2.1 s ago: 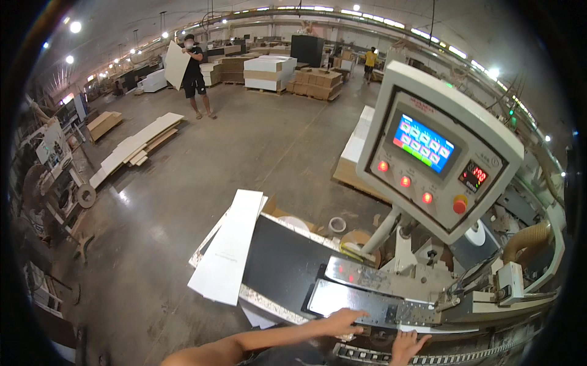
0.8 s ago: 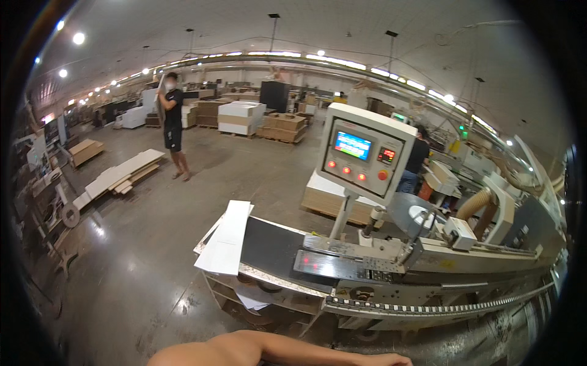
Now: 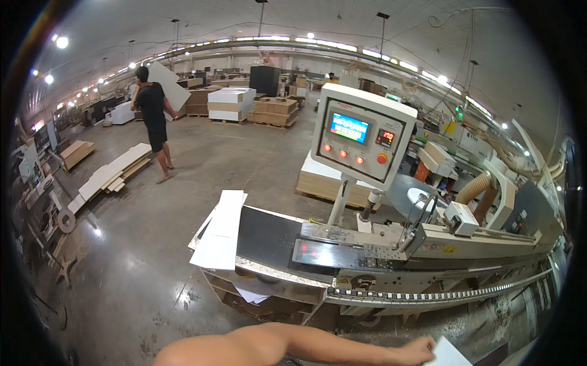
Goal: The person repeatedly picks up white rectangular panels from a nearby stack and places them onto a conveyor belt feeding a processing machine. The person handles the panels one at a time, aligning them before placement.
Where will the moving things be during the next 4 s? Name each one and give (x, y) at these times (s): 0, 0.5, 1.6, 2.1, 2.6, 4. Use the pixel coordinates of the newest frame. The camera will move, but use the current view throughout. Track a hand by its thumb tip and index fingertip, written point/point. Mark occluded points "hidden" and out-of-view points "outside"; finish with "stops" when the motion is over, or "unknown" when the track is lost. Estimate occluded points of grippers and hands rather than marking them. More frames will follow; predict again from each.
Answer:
white rectangular panel: (449, 355) (351, 305) (316, 261) (341, 266) (372, 268) hidden
left hand: (431, 355)/(432, 351) (279, 260)/(284, 258) (257, 251)/(253, 249) (299, 258)/(293, 253) (343, 260)/(335, 252) (358, 306)/(364, 301)
right hand: outside (381, 345)/(386, 343) (325, 280)/(358, 276) (362, 287)/(392, 273) (373, 275)/(360, 280) (388, 352)/(392, 346)

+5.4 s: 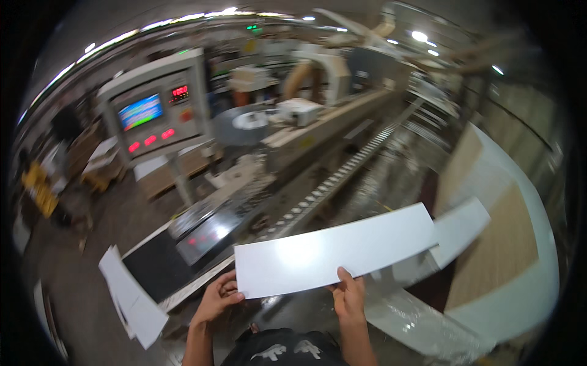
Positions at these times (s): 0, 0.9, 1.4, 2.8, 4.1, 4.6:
white rectangular panel: (335, 252) (202, 248) (208, 227) (293, 185) hidden hidden
white rectangular panel: (460, 229) (460, 229) (460, 229) hidden (446, 213) (437, 221)
left hand: (243, 298)/(239, 272) (175, 300)/(170, 293) (181, 294)/(171, 284) (215, 262)/(208, 256) (420, 248)/(411, 213) (356, 269)/(347, 222)
right hand: (339, 269)/(342, 258) (229, 247)/(253, 235) (230, 248)/(255, 222) (291, 189)/(280, 202) (401, 319)/(398, 317) (415, 269)/(406, 262)

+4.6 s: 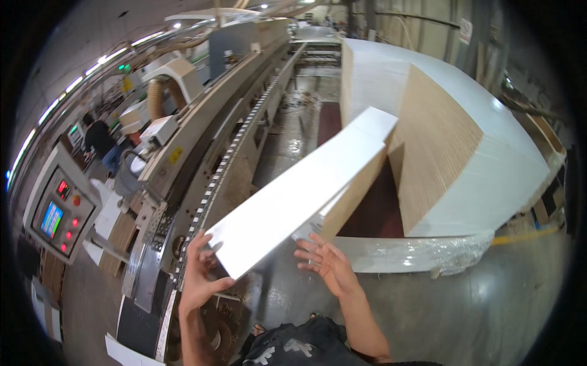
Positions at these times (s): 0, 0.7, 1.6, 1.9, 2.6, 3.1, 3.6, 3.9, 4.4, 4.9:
white rectangular panel: (305, 189) (170, 291) (143, 289) (139, 282) (150, 242) (158, 219) (176, 185) (176, 185) hidden hidden
white rectangular panel: hidden (344, 150) (344, 150) (344, 150) (344, 150) (344, 150) (344, 150) (344, 150) (344, 150) (325, 165)
left hand: (236, 281)/(209, 235) (167, 346)/(164, 339) (150, 342)/(148, 341) (161, 346)/(148, 344) (165, 301)/(152, 299) (171, 273)/(159, 270) (173, 277)/(170, 269) (191, 269)/(189, 260) (320, 228)/(291, 185) (287, 250)/(263, 209)
right hand: (323, 247)/(313, 240) (208, 273)/(209, 263) (170, 285)/(179, 256) (167, 288)/(171, 256) (181, 240)/(187, 212) (170, 231)/(170, 247) (198, 228)/(192, 237) (256, 264)/(247, 267) (314, 267)/(305, 264) (318, 260)/(308, 261)

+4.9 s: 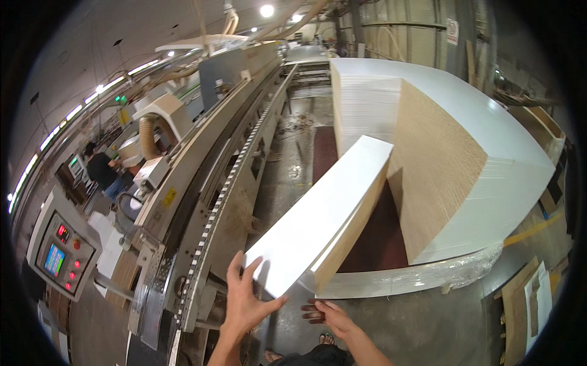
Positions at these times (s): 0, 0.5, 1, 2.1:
white rectangular panel: (321, 210) (218, 305) (171, 342) (161, 303)
left hand: (285, 301)/(258, 261) outside/(169, 357) outside (166, 355)/(156, 352)
right hand: (320, 301)/(311, 301) (245, 311)/(242, 300) (188, 318)/(190, 314) (180, 294)/(185, 267)

